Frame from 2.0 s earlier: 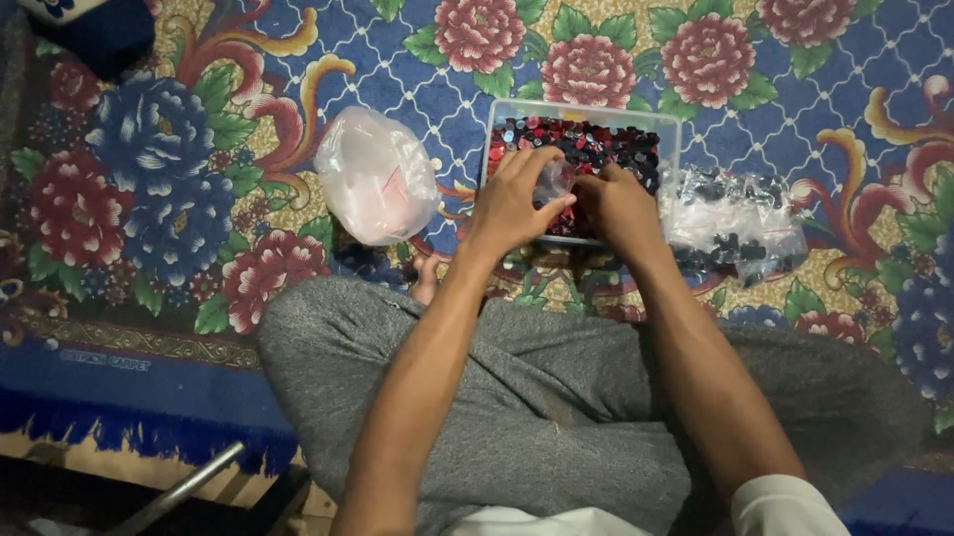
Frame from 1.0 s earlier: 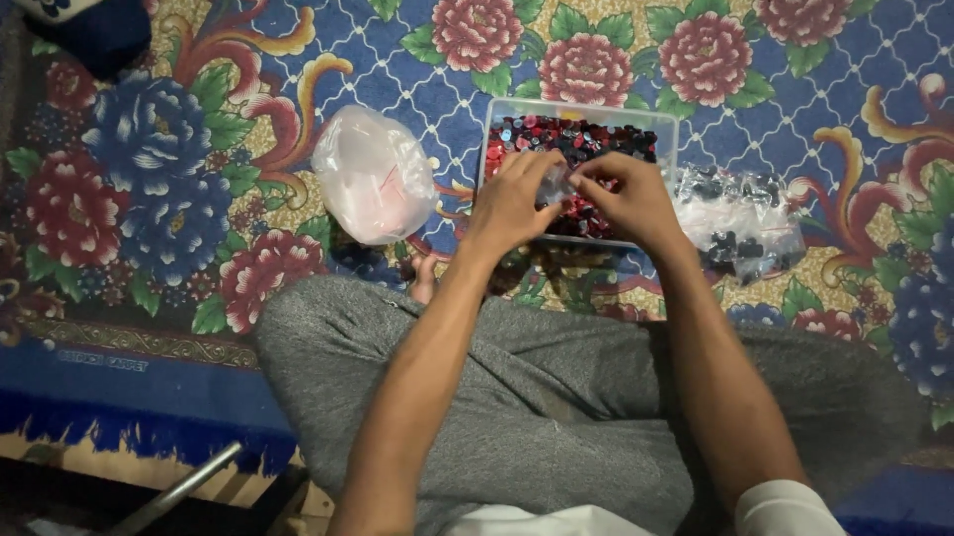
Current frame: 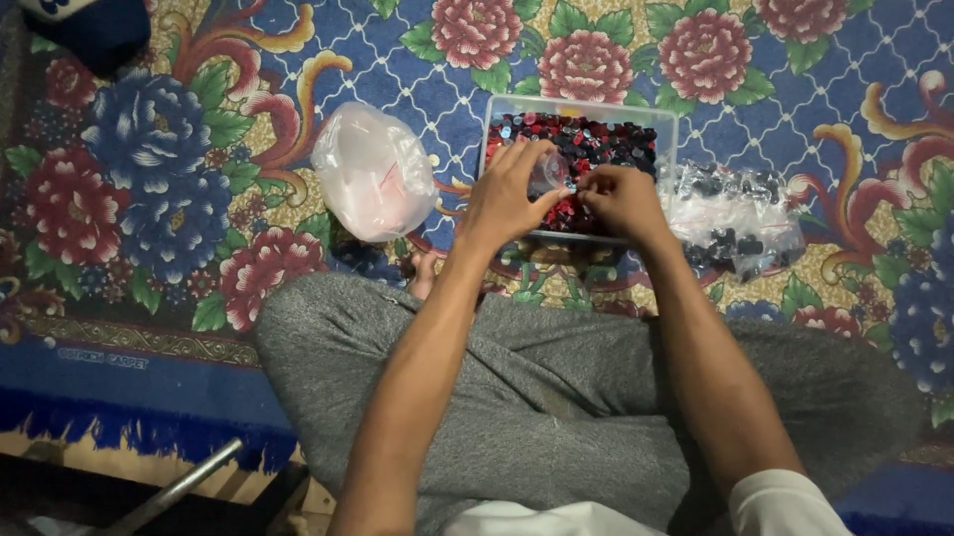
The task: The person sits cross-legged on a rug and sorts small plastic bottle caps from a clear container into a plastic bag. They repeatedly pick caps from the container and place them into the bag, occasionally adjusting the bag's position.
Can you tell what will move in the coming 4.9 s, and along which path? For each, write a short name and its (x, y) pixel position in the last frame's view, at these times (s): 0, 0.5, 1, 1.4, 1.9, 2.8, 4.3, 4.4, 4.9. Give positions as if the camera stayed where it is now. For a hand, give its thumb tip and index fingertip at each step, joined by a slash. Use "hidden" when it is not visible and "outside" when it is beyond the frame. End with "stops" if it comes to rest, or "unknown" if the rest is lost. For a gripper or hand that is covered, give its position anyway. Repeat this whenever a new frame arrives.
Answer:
right hand: (581, 200)/(579, 189) (577, 192)/(576, 179) (579, 196)/(577, 187) (577, 204)/(577, 193) (584, 177)/(585, 171) (585, 173)/(585, 170) (591, 168)/(592, 160) (583, 175)/(583, 164) (571, 186)/(571, 182)

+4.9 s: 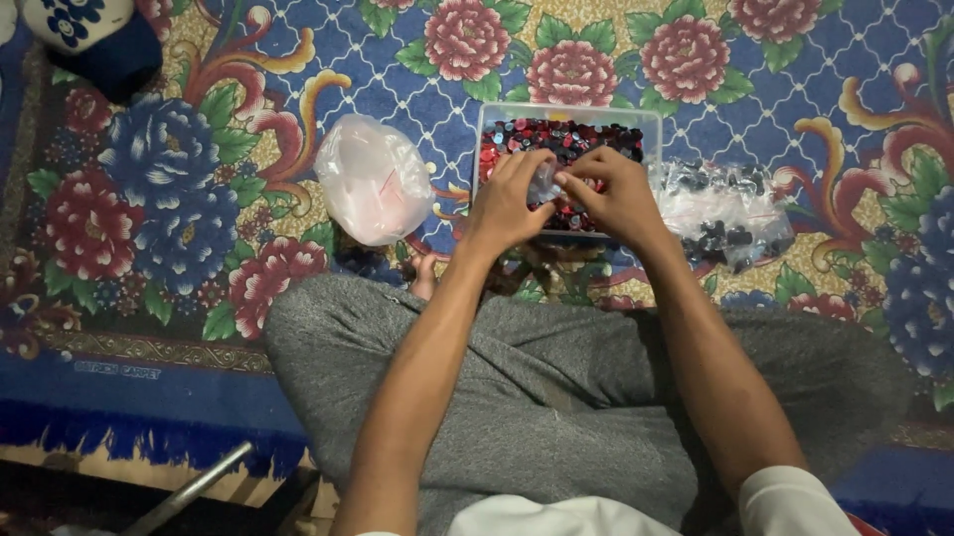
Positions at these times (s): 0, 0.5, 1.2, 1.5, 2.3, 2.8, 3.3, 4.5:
small clear zip bag: (546, 183) (596, 160) (730, 201) (736, 231) (732, 236) (741, 231) stops
small clear zip bag: hidden hidden hidden hidden (371, 159) (432, 143) (546, 181) (560, 191)
left hand: (550, 208)/(554, 158) (560, 192)/(552, 145) (380, 178)/(386, 169) (404, 201)/(390, 161) (362, 164)/(367, 146) (434, 128)/(427, 107) (541, 161)/(526, 131) (559, 186)/(558, 180)
right hand: (559, 182)/(559, 179) (611, 180)/(609, 156) (731, 185)/(723, 177) (730, 212)/(708, 209) (687, 196)/(699, 201) (609, 172)/(608, 166) (555, 190)/(554, 184) (557, 197)/(563, 192)

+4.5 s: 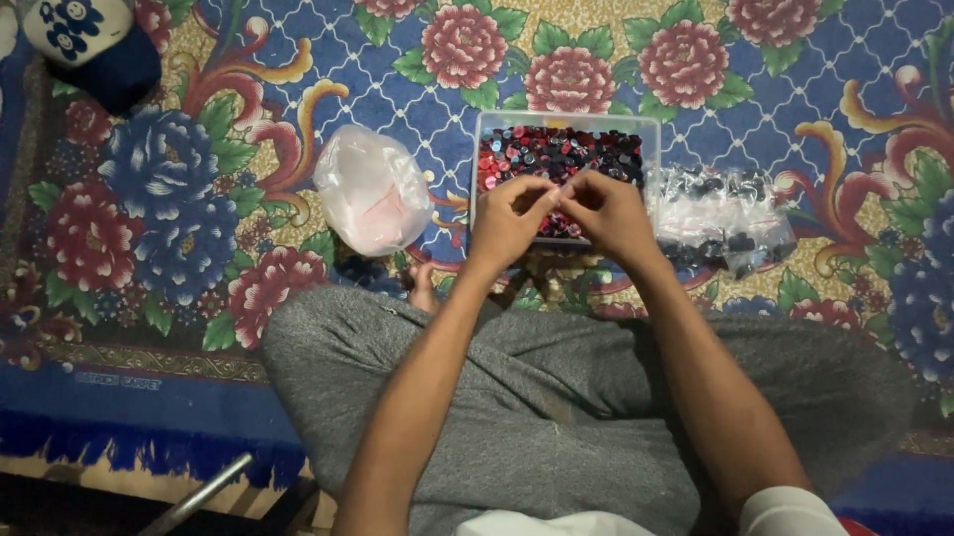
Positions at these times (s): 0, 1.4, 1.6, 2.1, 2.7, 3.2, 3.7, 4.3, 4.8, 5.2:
small clear zip bag: (558, 201) (566, 211) (569, 213) (568, 216) (537, 196) (533, 195) (535, 198) (540, 198) (551, 207) (546, 201)
left hand: (556, 196)/(555, 190) (568, 229)/(575, 189) (569, 233)/(579, 196) (567, 236)/(576, 201) (547, 214)/(551, 179) (544, 214)/(545, 174) (545, 218)/(546, 179) (548, 217)/(551, 179) (558, 225)/(563, 188) (556, 220)/(557, 181)
right hand: (555, 207)/(560, 202) (566, 204)/(570, 205) (564, 214)/(569, 211) (566, 218)/(563, 207) (649, 181)/(650, 172) (608, 180)/(605, 171) (610, 191)/(609, 184) (611, 188)/(612, 182) (568, 211)/(564, 204) (608, 209)/(604, 197)

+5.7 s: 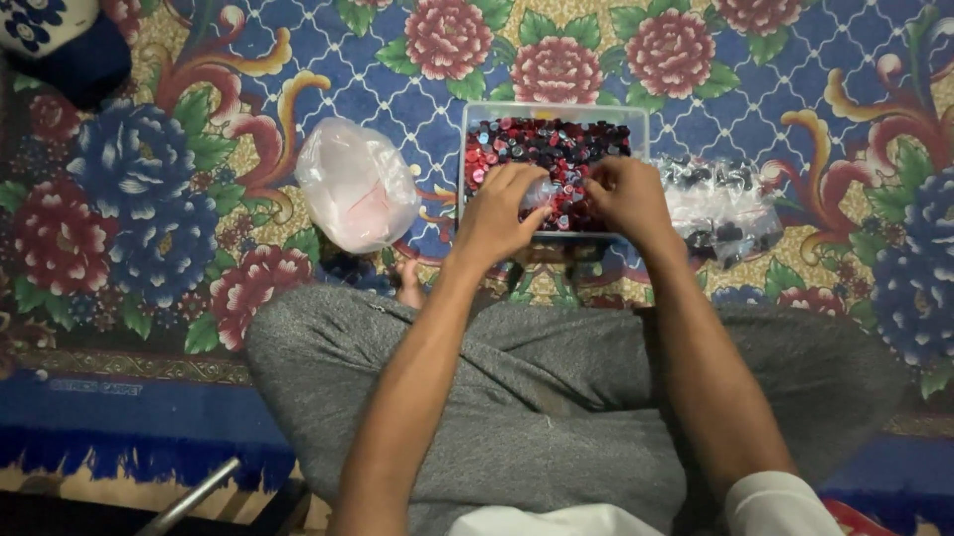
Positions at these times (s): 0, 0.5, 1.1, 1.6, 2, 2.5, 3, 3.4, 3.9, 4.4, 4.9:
right hand: (583, 193)/(588, 189) (555, 206)/(552, 202) (609, 194)/(605, 186) (599, 202)/(600, 195) (594, 199)/(595, 193) (593, 196)/(604, 194) (557, 200)/(554, 192) (554, 198)/(550, 190) (580, 189)/(580, 180) (588, 180)/(588, 175) (548, 204)/(546, 193)

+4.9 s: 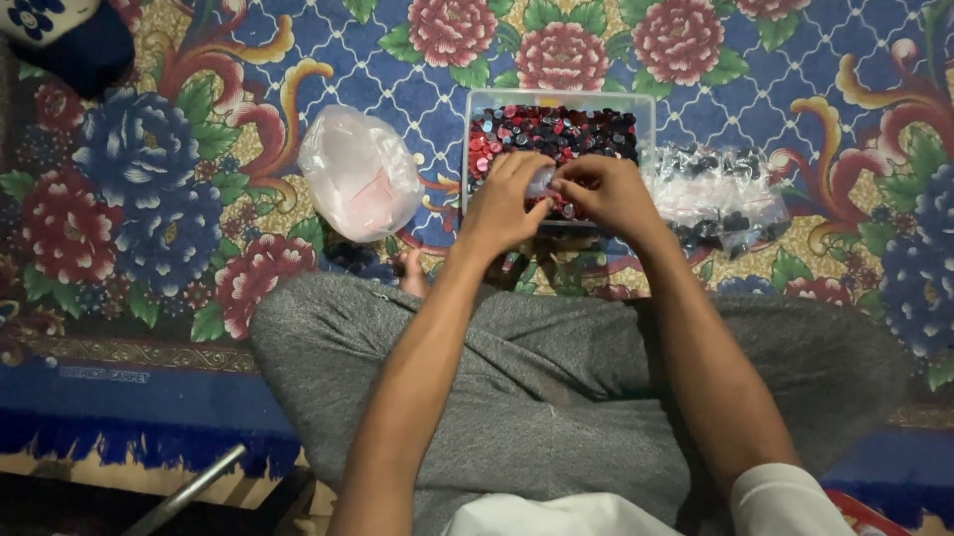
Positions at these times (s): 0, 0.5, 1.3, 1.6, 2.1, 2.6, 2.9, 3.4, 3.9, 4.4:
small clear zip bag: (540, 183) (528, 171) (521, 169) (521, 170) (522, 171) (534, 178) (540, 184) stops
left hand: (545, 205)/(552, 163) (545, 188)/(541, 148) (538, 186)/(531, 148) (537, 187)/(531, 148) (539, 187)/(532, 150) (543, 197)/(544, 156) (545, 204)/(550, 163) (546, 198)/(545, 159) (545, 198)/(546, 159) (546, 207)/(550, 166)
right hand: (551, 193)/(549, 181) (587, 174)/(583, 165) (552, 208)/(551, 199) (561, 198)/(561, 193) (564, 200)/(565, 187) (568, 182)/(569, 173) (560, 183)/(556, 172) (559, 196)/(567, 181) (571, 175)/(572, 170) (555, 185)/(551, 175)

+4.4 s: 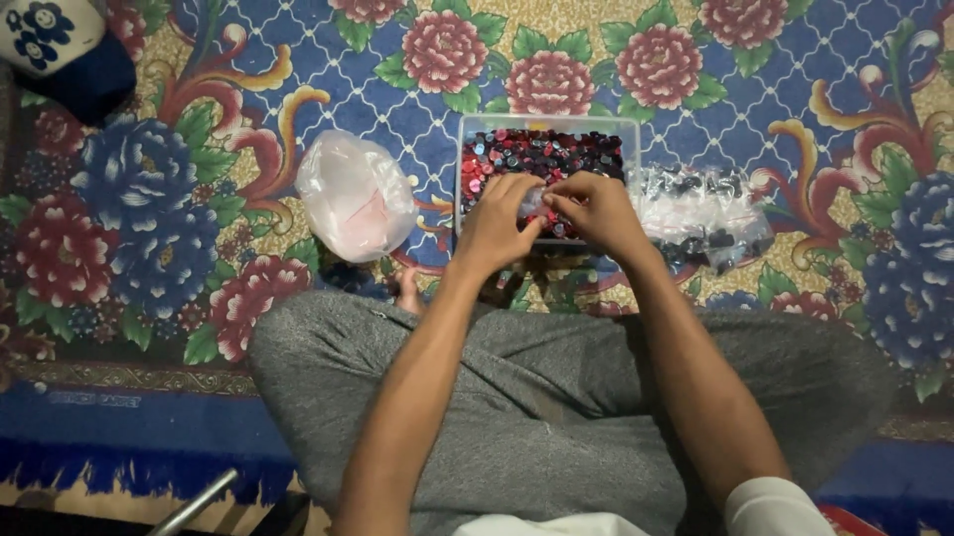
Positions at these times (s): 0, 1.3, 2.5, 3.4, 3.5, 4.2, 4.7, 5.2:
right hand: (548, 204)/(543, 195) (604, 199)/(595, 186) (578, 189)/(574, 178) (595, 196)/(596, 193) (583, 194)/(584, 188) (573, 197)/(568, 189) (598, 205)/(594, 196) (599, 193)/(602, 200)

